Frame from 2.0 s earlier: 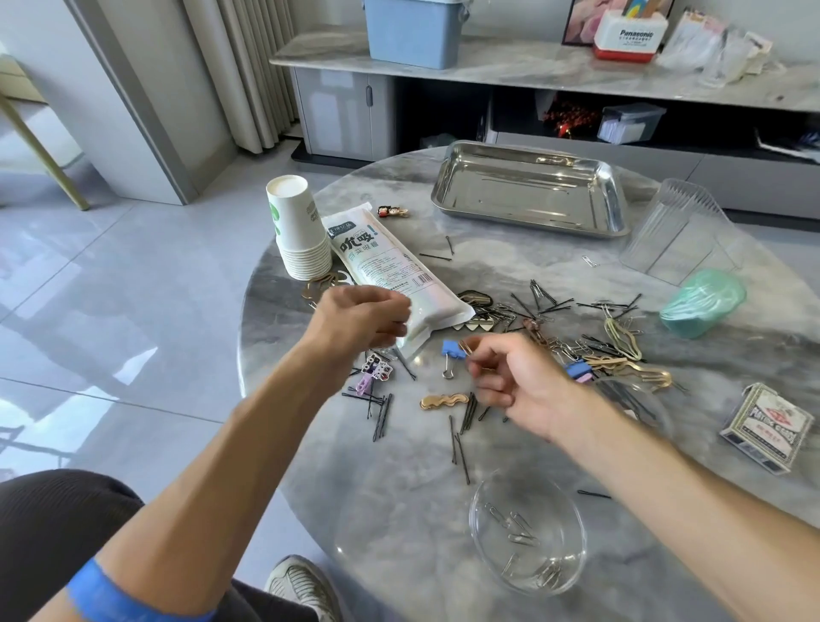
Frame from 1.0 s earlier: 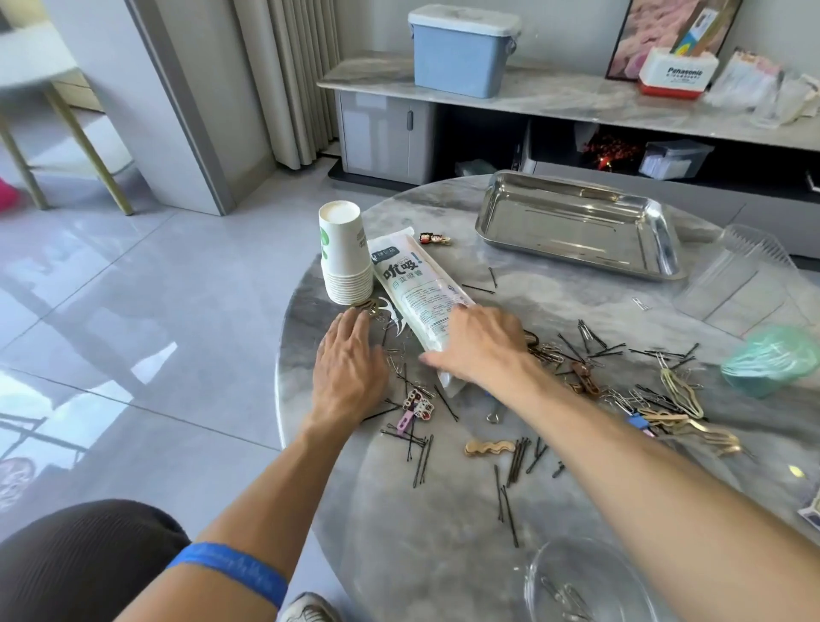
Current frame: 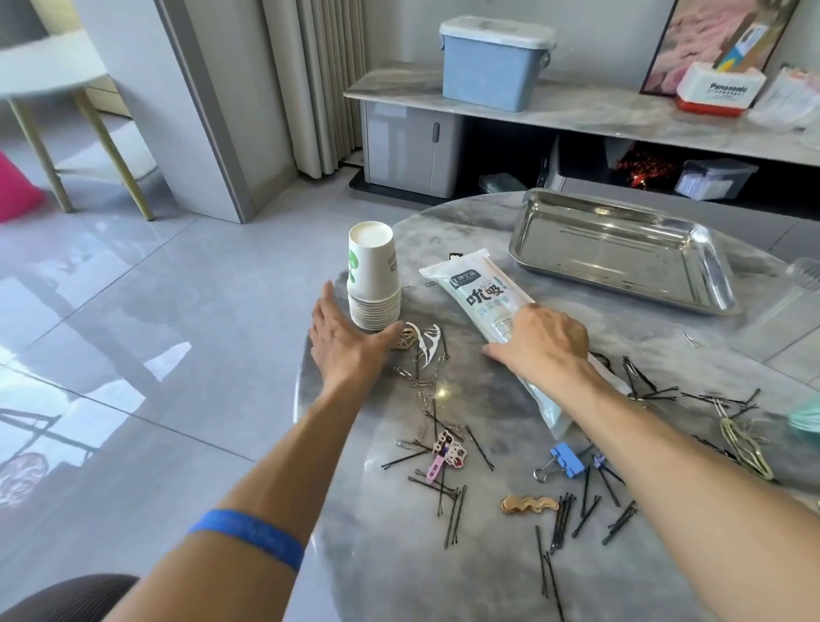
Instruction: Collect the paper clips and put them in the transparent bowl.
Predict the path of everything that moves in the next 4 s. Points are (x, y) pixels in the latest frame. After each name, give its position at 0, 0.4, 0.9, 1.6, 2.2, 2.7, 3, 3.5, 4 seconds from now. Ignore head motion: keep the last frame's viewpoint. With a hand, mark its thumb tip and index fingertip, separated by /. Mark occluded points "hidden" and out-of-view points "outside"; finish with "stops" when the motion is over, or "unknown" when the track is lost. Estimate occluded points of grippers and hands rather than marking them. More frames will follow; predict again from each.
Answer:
stack of paper cups: (373, 276) (360, 228) (390, 228) stops
white packet of straws: (515, 328) (533, 329) (540, 332) (576, 292) (598, 243) (615, 263) stops
pink cartoon hair clip: (445, 454) (445, 454) (445, 454) (445, 454) (445, 454) (445, 454) (445, 454) (470, 482) (469, 516)
gold outline hair clip: (404, 337) (404, 337) (404, 337) (404, 337) (404, 337) (404, 337) (404, 337) (472, 369) (560, 410)
red and black doll hair clip: (463, 259) (463, 259) (463, 259) (463, 259) (532, 331) (566, 362) (599, 391) stops
left hand: (401, 326)/(336, 287) (391, 256)/(354, 236) (399, 268)/(379, 266) (481, 280)/(460, 240) (530, 358)/(525, 313) (597, 352)/(573, 312) (569, 334)/(545, 299) (548, 376)/(503, 333) (547, 379)/(498, 337)
right hand: (487, 342)/(524, 317) (519, 338)/(549, 331) (527, 337)/(559, 338) (571, 296)/(594, 308) (606, 257)/(620, 236) (693, 345)/(685, 359) (695, 327)/(681, 327) (604, 386)/(609, 354) (653, 401)/(667, 374)

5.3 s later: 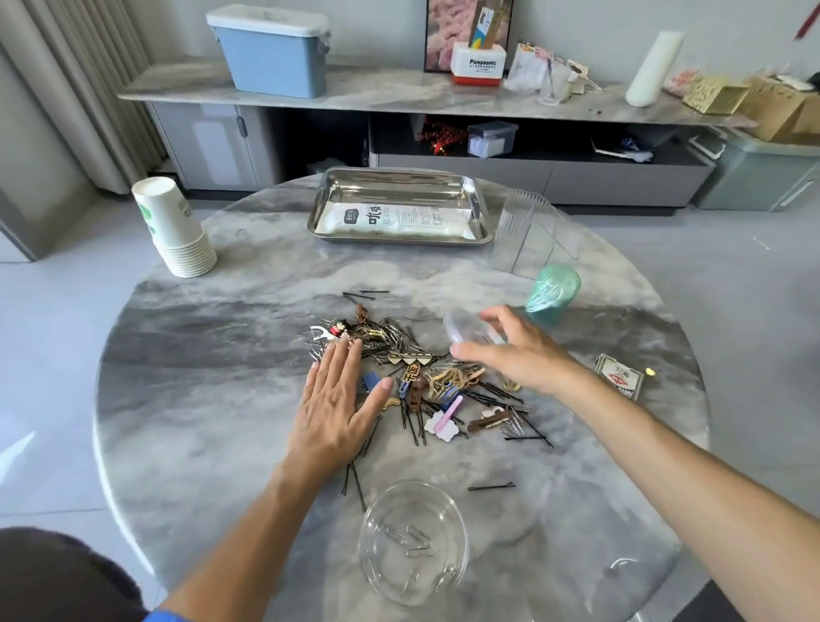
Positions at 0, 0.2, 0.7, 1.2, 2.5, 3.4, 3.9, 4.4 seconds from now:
clear round plastic lid: (473, 332) (466, 286) (456, 292) stops
gold outline hair clip: hidden hidden hidden hidden hidden (287, 348) (263, 368) (263, 368)
gold outline hair clip: hidden hidden hidden hidden hidden (485, 374) (493, 369) (501, 363)
twisted gold hair clip: (455, 356) (455, 356) (455, 356) (455, 356) (455, 356) (455, 356) (468, 343) (480, 332)
left hand: (387, 384)/(358, 336) (353, 344)/(322, 316) (415, 320)/(403, 296) (377, 400)/(342, 336) (379, 356)/(386, 365) (267, 347)/(271, 344) (383, 363)/(383, 355) (419, 362)/(412, 360)
right hand: (448, 347)/(474, 310) (438, 307)/(473, 280) (490, 361)/(527, 345) (484, 392)/(502, 365) (464, 352)/(461, 345) (494, 365)/(491, 356) (451, 372)/(440, 358) (491, 343)/(493, 347)

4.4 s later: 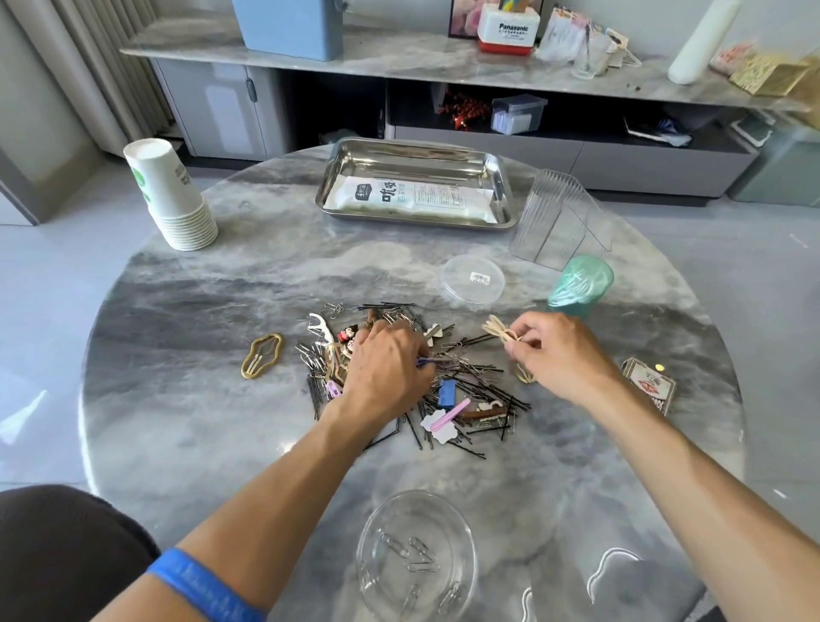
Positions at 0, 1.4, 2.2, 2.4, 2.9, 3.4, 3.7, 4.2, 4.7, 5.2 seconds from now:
blue binder clip: (387, 375) (387, 375) (387, 375) (387, 375) (387, 375) (396, 371) (320, 316) (247, 346) stops
blue binder clip: (446, 392) (446, 392) (446, 392) (446, 392) (446, 392) (445, 392) (542, 322) (544, 330) stops
wavy tan hair clip: (379, 395) (379, 395) (379, 395) (379, 395) (379, 395) (379, 395) (379, 395) (386, 397) (309, 313) hidden
pink cartoon hair clip: hidden (354, 405) (349, 385) (293, 316) (226, 363) stops
lilac and white hair clip: (445, 421) (479, 356) (536, 362) stops
twisted gold hair clip: (501, 330) hidden hidden hidden hidden (553, 369) stops
hair clip with Chinese characters: (424, 362) (237, 401) stops
brown bear hair clip: (415, 389) (415, 389) (415, 389) (415, 389) (415, 389) (415, 389) (415, 389) (411, 395) (492, 309) hidden
long brown hair clip: (482, 413) (482, 413) (480, 415) (471, 412) (542, 345) hidden hidden hidden hidden hidden
left hand: (430, 356)/(422, 354) (350, 404)/(354, 380) (348, 392)/(358, 390) (284, 339)/(294, 333) (332, 357)/(345, 336) (407, 372)/(411, 342) (345, 310)/(338, 302) (374, 383)/(372, 368) (296, 324)/(291, 322) (348, 360)/(328, 338)
right hand: (510, 340)/(512, 345) (492, 363)/(498, 343) (483, 415)/(473, 402) (466, 416)/(468, 409) (531, 345)/(537, 344) (450, 401)/(443, 382) (515, 329)/(521, 331) (444, 389)/(405, 376) (487, 313)/(490, 313) (463, 349)/(425, 318)

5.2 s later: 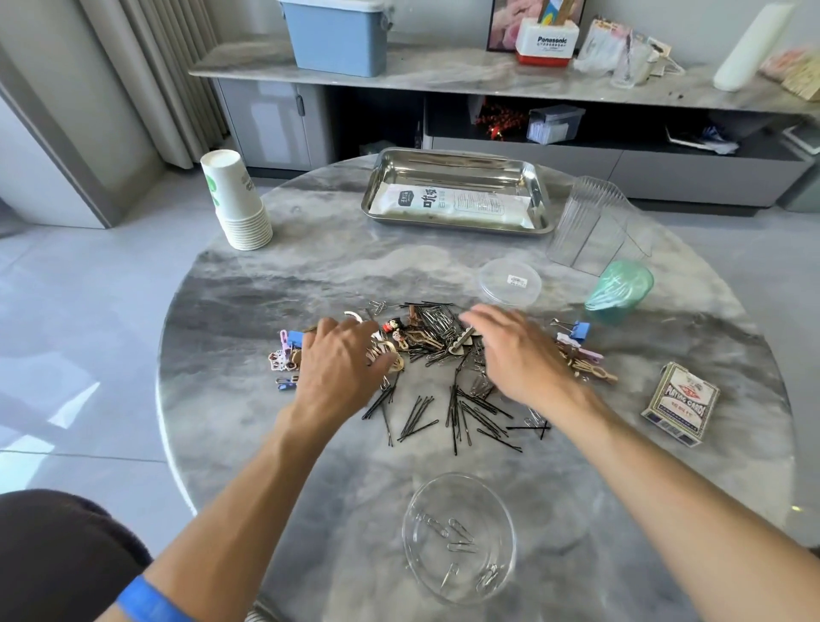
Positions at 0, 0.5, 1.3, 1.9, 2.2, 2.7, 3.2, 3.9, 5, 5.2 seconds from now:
green floss pick container: (618, 291) (618, 291) (618, 291) (618, 291) (618, 291) (618, 291) (623, 290) (495, 291) (314, 360) (312, 349)
translucent green container cap: (629, 277) (629, 277) (629, 277) (629, 277) (629, 277) (629, 277) (633, 274) (514, 274) hidden hidden
hair clip with white hearts: (463, 337) (465, 336) (576, 340) (576, 340) (576, 340) hidden hidden hidden hidden hidden
red and black doll hair clip: (392, 330) (392, 330) (392, 330) (404, 303) (330, 262) (337, 296) (343, 324) stops
black outline hair clip: (423, 340) (423, 340) (423, 340) (439, 316) (557, 296) (586, 342) stops
left hand: (392, 351)/(374, 331) (401, 352)/(383, 348) (371, 309)/(364, 318) (399, 310)/(398, 303) (324, 281)/(325, 276) (392, 323)/(393, 306) (431, 339)/(444, 332) (445, 338)/(425, 282) (347, 385)/(320, 344) (347, 376)/(320, 334)
right hand: (501, 346)/(464, 316) (465, 345)/(467, 338) (446, 337)/(446, 332) (434, 320)/(440, 320) (548, 293)/(553, 297) (620, 349)/(614, 351) (618, 319)/(643, 282) (479, 282)/(505, 259) (362, 321)/(384, 323) (373, 317)/(383, 320)

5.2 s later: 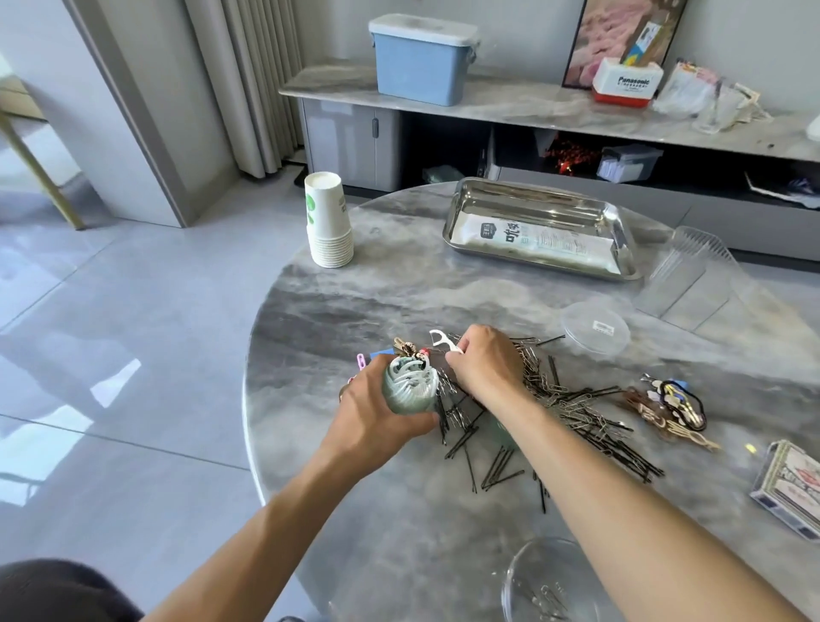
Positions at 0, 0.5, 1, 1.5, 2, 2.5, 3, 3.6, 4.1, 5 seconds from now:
green floss pick container: (410, 383) (444, 378) (475, 383) (475, 379) (476, 379) (473, 384) (466, 377) (490, 390) (497, 401) (529, 375)
translucent green container cap: hidden (529, 430) (529, 430) (529, 430) (529, 430) (529, 430) (518, 421) (513, 379) (516, 394) (556, 368)
white floss picks: (446, 341) (517, 314) (496, 339) (513, 341) (503, 355) (489, 375) hidden hidden hidden hidden
left hand: (439, 415)/(414, 367) (471, 413)/(440, 363) (504, 410)/(474, 361) (499, 406)/(469, 354) (498, 407)/(470, 354) (500, 408)/(471, 358) (490, 399)/(467, 348) (513, 425)/(489, 351) (514, 439)/(489, 373) (499, 329)/(517, 337)
right hand: (453, 351)/(463, 355) (506, 318)/(515, 324) (481, 363)/(500, 377) (491, 367)/(498, 370) (497, 356)/(507, 359) (485, 380)/(482, 362) (497, 435)/(501, 385) (506, 374)/(500, 343) (504, 422)/(496, 357) (527, 367)/(519, 322)

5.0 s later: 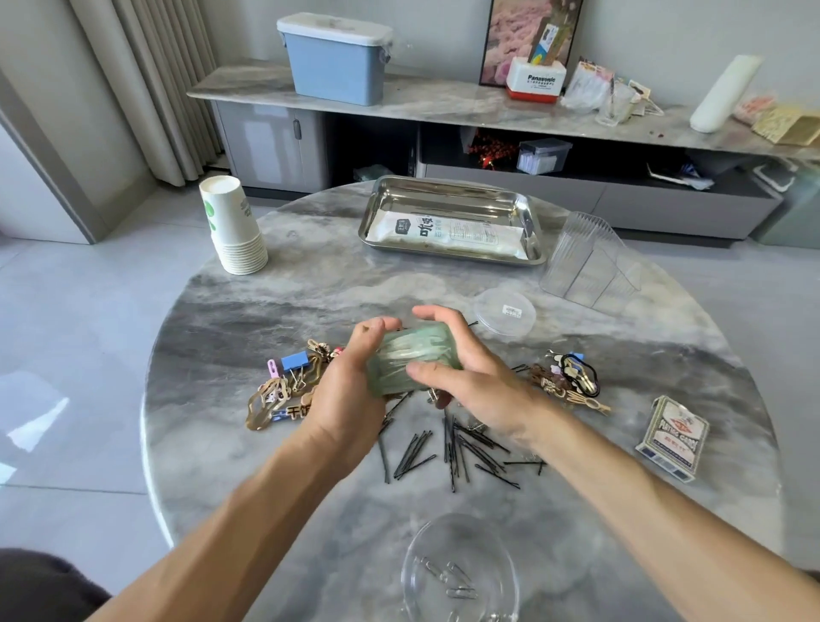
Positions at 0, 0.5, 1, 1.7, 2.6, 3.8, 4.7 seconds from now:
green floss pick container: (402, 360) (582, 324) (572, 323) stops
translucent green container cap: (436, 351) (589, 310) stops
copper hair clip: (423, 341) (423, 341) (423, 341) (412, 327) hidden hidden hidden
left hand: (390, 319)/(410, 325) (381, 326)/(398, 332) (390, 356)/(395, 345) (333, 364)/(344, 351) (393, 405)/(389, 402) (353, 380)/(350, 378) (348, 366)/(350, 358)
right hand: (412, 354)/(410, 311) (568, 330)/(593, 290) (549, 328)/(559, 288) (413, 331)/(420, 330) (518, 407)/(518, 398) (380, 375)/(374, 367) (372, 355)/(371, 345)

